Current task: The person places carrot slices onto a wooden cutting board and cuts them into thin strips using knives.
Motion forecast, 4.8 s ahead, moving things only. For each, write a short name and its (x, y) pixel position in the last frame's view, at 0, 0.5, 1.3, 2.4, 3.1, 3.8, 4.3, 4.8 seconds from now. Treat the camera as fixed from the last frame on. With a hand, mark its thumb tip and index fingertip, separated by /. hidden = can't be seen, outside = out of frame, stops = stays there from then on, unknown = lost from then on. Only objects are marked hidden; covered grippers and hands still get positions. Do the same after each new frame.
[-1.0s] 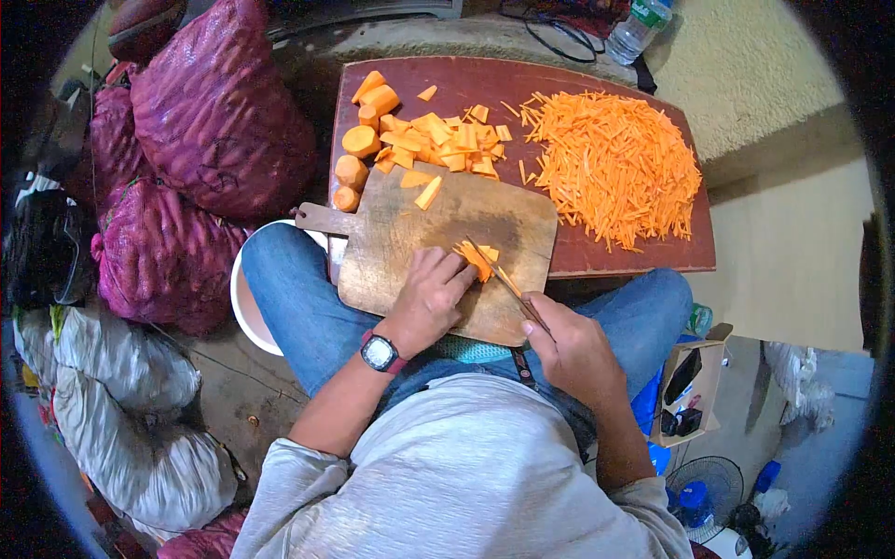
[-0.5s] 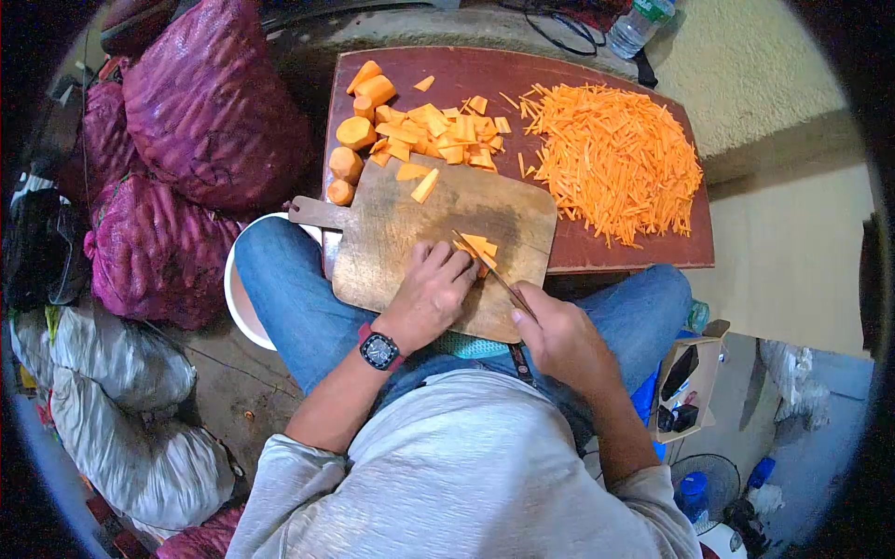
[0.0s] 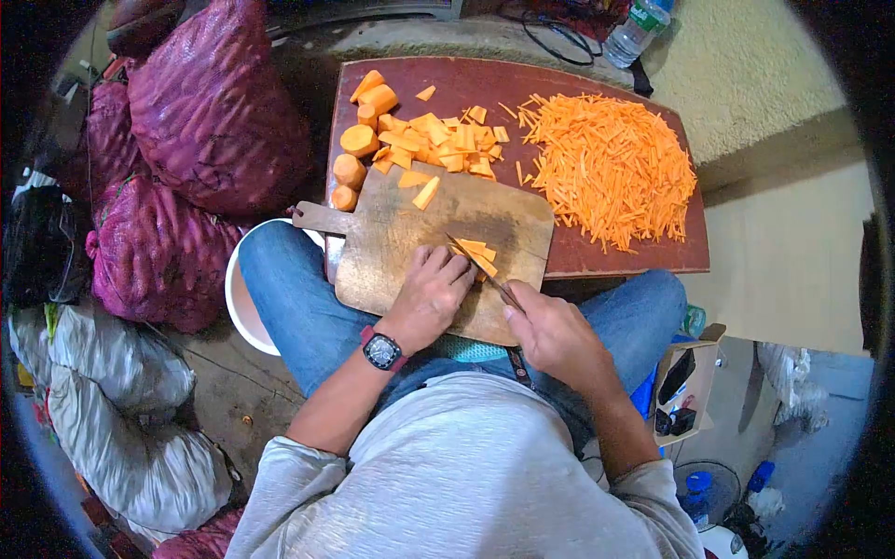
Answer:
kitchen knife: (494, 281) (493, 283) (513, 265) (502, 278) (516, 276) (495, 299) (481, 299) (543, 227)
left hand: (462, 291)/(473, 268) (460, 291)/(469, 270) (467, 282)/(478, 258) (465, 281)/(477, 259) (452, 257)/(461, 237) (485, 261)/(483, 215) (460, 216)/(456, 201) (416, 198)/(410, 185)
right hand: (512, 313)/(512, 296) (508, 317)/(510, 303) (532, 295)/(527, 281) (522, 304)/(526, 292) (530, 308)/(530, 297) (510, 331)/(502, 298) (500, 339)/(501, 313) (559, 241)/(556, 238)

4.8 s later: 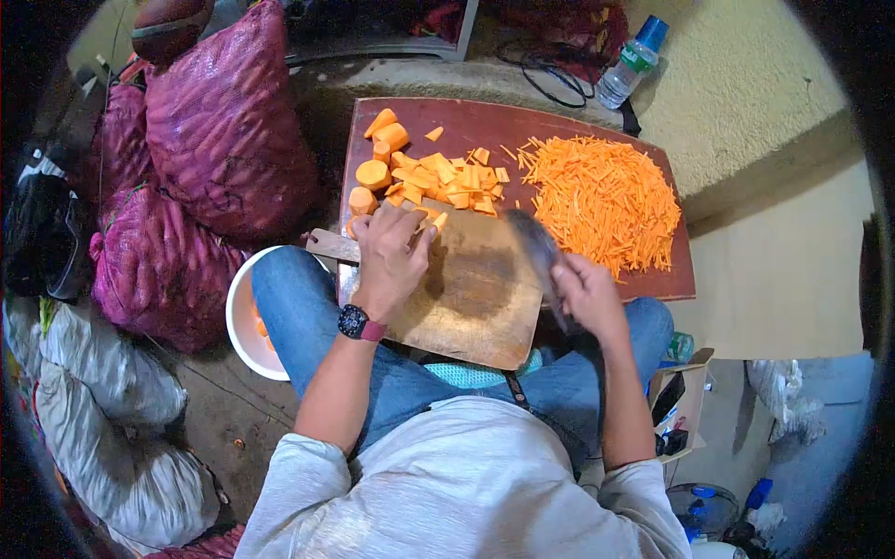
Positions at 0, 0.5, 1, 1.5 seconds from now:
kitchen knife: (541, 260) (514, 263) (510, 268) (496, 251)
left hand: (428, 231)/(423, 219) (439, 243)/(431, 219) (443, 249)/(444, 232) (440, 249)/(435, 226)
right hand: (555, 272)/(552, 270) (530, 292)/(528, 282) (529, 297)/(536, 295) (517, 274)/(515, 262)

